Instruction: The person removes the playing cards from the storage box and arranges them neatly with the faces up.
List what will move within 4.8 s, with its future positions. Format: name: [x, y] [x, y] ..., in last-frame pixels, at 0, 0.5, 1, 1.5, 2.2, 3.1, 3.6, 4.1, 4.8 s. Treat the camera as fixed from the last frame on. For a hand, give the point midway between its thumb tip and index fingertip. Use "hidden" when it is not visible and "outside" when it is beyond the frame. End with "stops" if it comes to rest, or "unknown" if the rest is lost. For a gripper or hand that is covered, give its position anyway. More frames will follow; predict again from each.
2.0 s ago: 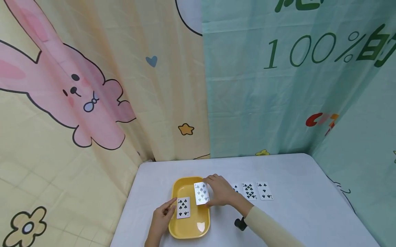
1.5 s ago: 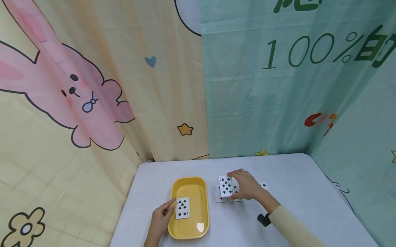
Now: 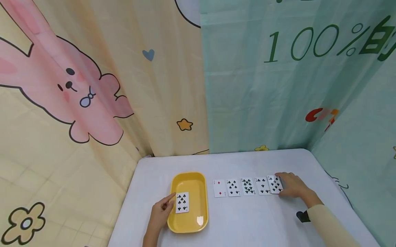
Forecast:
right hand: [278, 187] [279, 185] [280, 186] [266, 177] [221, 178] [185, 195] [180, 203] stops

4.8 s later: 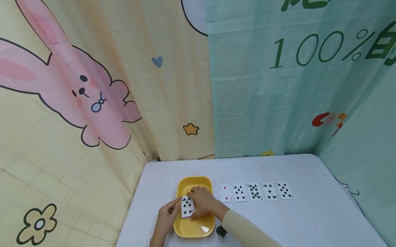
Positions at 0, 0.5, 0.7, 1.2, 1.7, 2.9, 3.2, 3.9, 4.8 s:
seven of clubs card: [187, 207] [196, 199] [199, 197] [212, 191] [234, 185] [292, 186] [302, 190] [299, 188] [299, 189]
right hand: [186, 209] [195, 201] [199, 198] [211, 192] [234, 186] [294, 189] [307, 192] [303, 189] [292, 184]

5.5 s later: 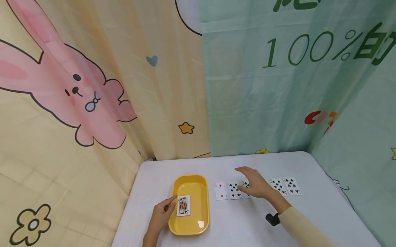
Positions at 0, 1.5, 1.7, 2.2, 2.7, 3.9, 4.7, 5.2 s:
black-suit face card: [184, 206] [183, 205] [184, 206] [183, 205] [184, 203] [209, 191] [228, 203] [224, 212]
right hand: [236, 179] [185, 205] [185, 207] [184, 209] [185, 206] [210, 192] [228, 205] [224, 214]

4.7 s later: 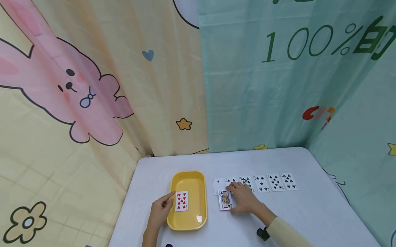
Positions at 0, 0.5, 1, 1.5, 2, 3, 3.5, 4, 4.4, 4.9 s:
black-suit face card: [225, 200] [221, 209] [221, 211] stops
right hand: [226, 201] [222, 210] [222, 211] [221, 210] [213, 197] [185, 196] [179, 204] [180, 206] [180, 205] [181, 201]

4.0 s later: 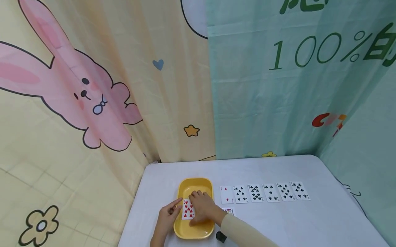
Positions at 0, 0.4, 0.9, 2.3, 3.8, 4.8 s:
eight of hearts card: [189, 209] [189, 209] [190, 206] [235, 201] [247, 217] [245, 217]
right hand: [187, 213] [187, 212] [188, 208] [235, 203] [247, 220] [234, 201]

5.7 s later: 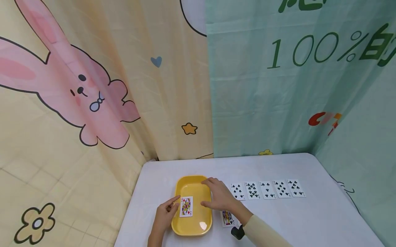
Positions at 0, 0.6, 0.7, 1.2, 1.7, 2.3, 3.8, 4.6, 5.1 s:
queen of diamonds card: [186, 207] [186, 207] [186, 207] [187, 207] [187, 207] [188, 205] [219, 197] [242, 204] [258, 211]
right hand: [199, 194] [189, 201] [188, 202] [187, 209] [188, 210] [190, 207] [220, 198] [244, 206] [262, 214]

